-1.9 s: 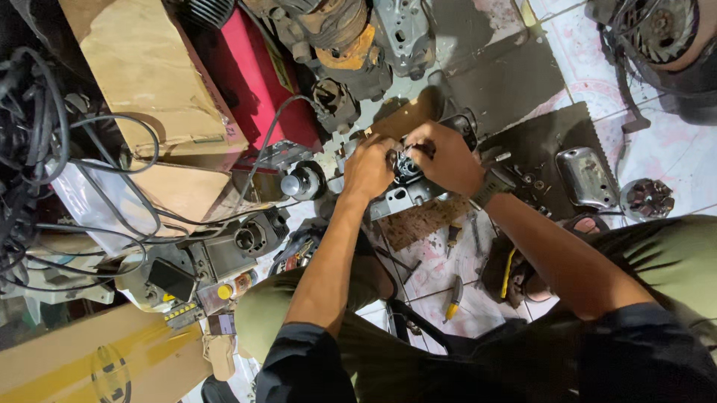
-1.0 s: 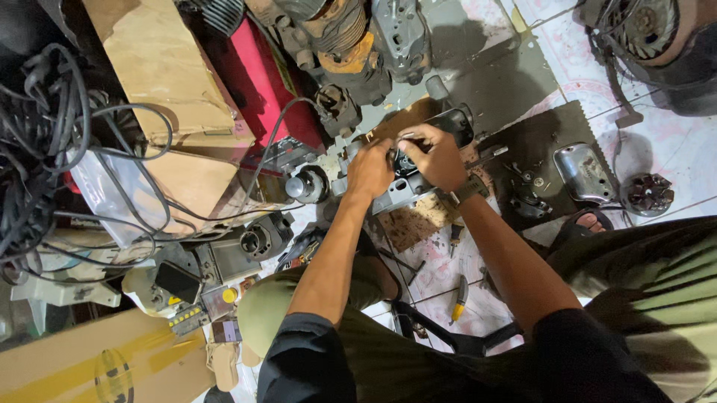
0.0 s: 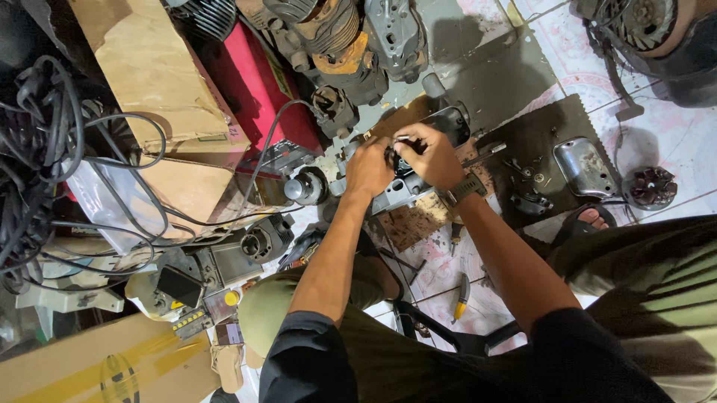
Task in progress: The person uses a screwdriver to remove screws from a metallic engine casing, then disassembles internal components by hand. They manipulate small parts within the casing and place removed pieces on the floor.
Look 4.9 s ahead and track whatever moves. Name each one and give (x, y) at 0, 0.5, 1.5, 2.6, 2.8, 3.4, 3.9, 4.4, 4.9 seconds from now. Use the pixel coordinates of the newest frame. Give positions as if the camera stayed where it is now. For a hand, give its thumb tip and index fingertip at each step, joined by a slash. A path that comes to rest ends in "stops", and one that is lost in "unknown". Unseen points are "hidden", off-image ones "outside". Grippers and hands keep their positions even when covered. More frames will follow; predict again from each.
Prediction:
small thin metal screwdriver: (403, 139) (399, 142) (395, 142) (581, 144) (600, 141) (616, 126) (509, 151) (451, 122) (429, 103)
left hand: (390, 158)/(391, 145) (393, 159)/(391, 143) (387, 159)/(386, 148) (524, 186)/(526, 171) (518, 182)/(512, 185) (494, 183)/(487, 177) (502, 186)/(506, 179) (392, 136)/(399, 129) (413, 142)/(414, 126)
right hand: (396, 146)/(394, 134) (399, 141)/(396, 137) (395, 149)/(392, 136) (582, 131)/(579, 135) (607, 129)/(599, 132) (620, 120)/(615, 125) (540, 133)/(531, 123) (455, 121)/(456, 114) (429, 108)/(435, 106)

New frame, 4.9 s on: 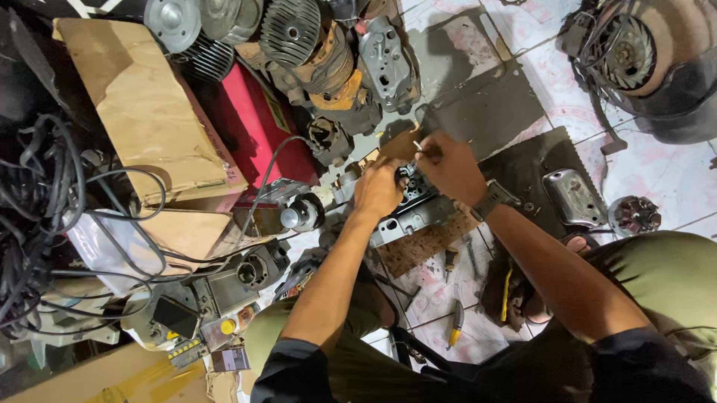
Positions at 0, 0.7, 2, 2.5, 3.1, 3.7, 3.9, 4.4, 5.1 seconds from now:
small thin metal screwdriver: (419, 147) (409, 157) (407, 156) (411, 160) (410, 162) (411, 160) (415, 156) (411, 160) (407, 158)
right hand: (419, 152)/(425, 149) (409, 159)/(414, 156) stops

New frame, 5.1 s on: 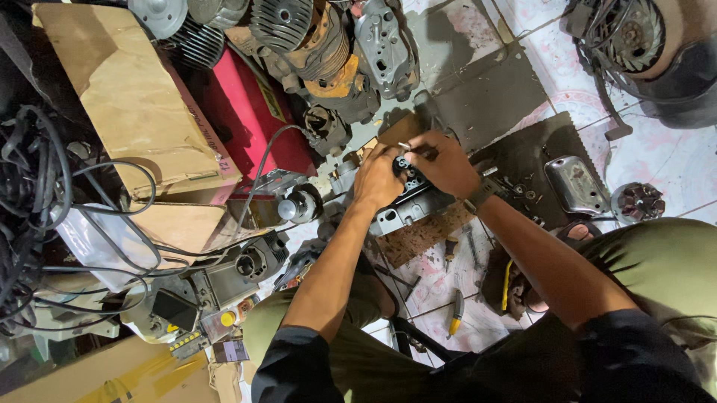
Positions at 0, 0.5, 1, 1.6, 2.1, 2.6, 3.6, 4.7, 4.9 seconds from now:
small thin metal screwdriver: (406, 147) (412, 147) (411, 150) (416, 148) (418, 148) (421, 134) (582, 151) (502, 161) (465, 177)
left hand: (405, 173)/(402, 154) (405, 173)/(401, 156) (405, 173)/(402, 155) (405, 171)/(402, 154) (408, 170)/(402, 155) (406, 154)/(403, 148) (531, 192)/(522, 186) (484, 219)/(486, 212) (430, 205)/(429, 193)
right hand: (410, 151)/(411, 143) (409, 152)/(410, 143) (410, 153)/(412, 145) (412, 148)/(407, 147) (413, 146)/(408, 146) (415, 136)/(414, 135) (584, 157)/(581, 155) (503, 162)/(504, 164) (469, 178)/(471, 174)

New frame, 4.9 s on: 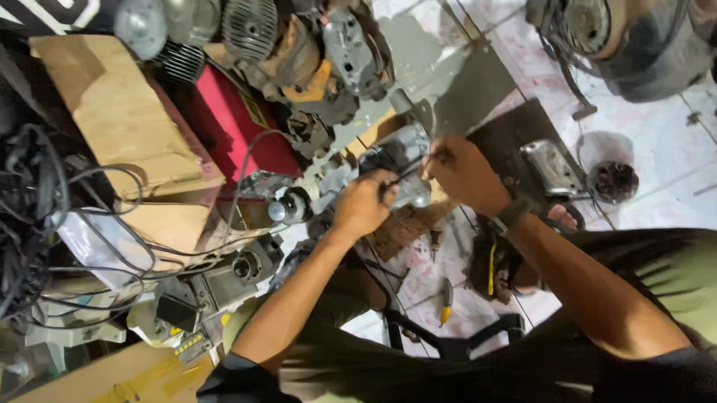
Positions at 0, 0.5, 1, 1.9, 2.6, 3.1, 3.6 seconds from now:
small thin metal screwdriver: (423, 162) (409, 152) (417, 149) (420, 139) (440, 224) (475, 195) hidden
small silver metal engine component: (372, 174) (372, 174) (371, 165) (366, 146) (399, 224) (407, 234) (398, 228)
left hand: (393, 190)/(393, 180) (377, 167)/(365, 156) (375, 167)/(368, 157) (367, 159)/(361, 144) (381, 221)/(387, 201) (394, 230)/(402, 215) (386, 224)/(393, 209)
right hand: (427, 162)/(429, 159) (407, 153)/(411, 155) (416, 149)/(419, 148) (415, 146)/(417, 141) (444, 230)/(438, 231) (473, 199)/(478, 209) (470, 224)/(473, 226)

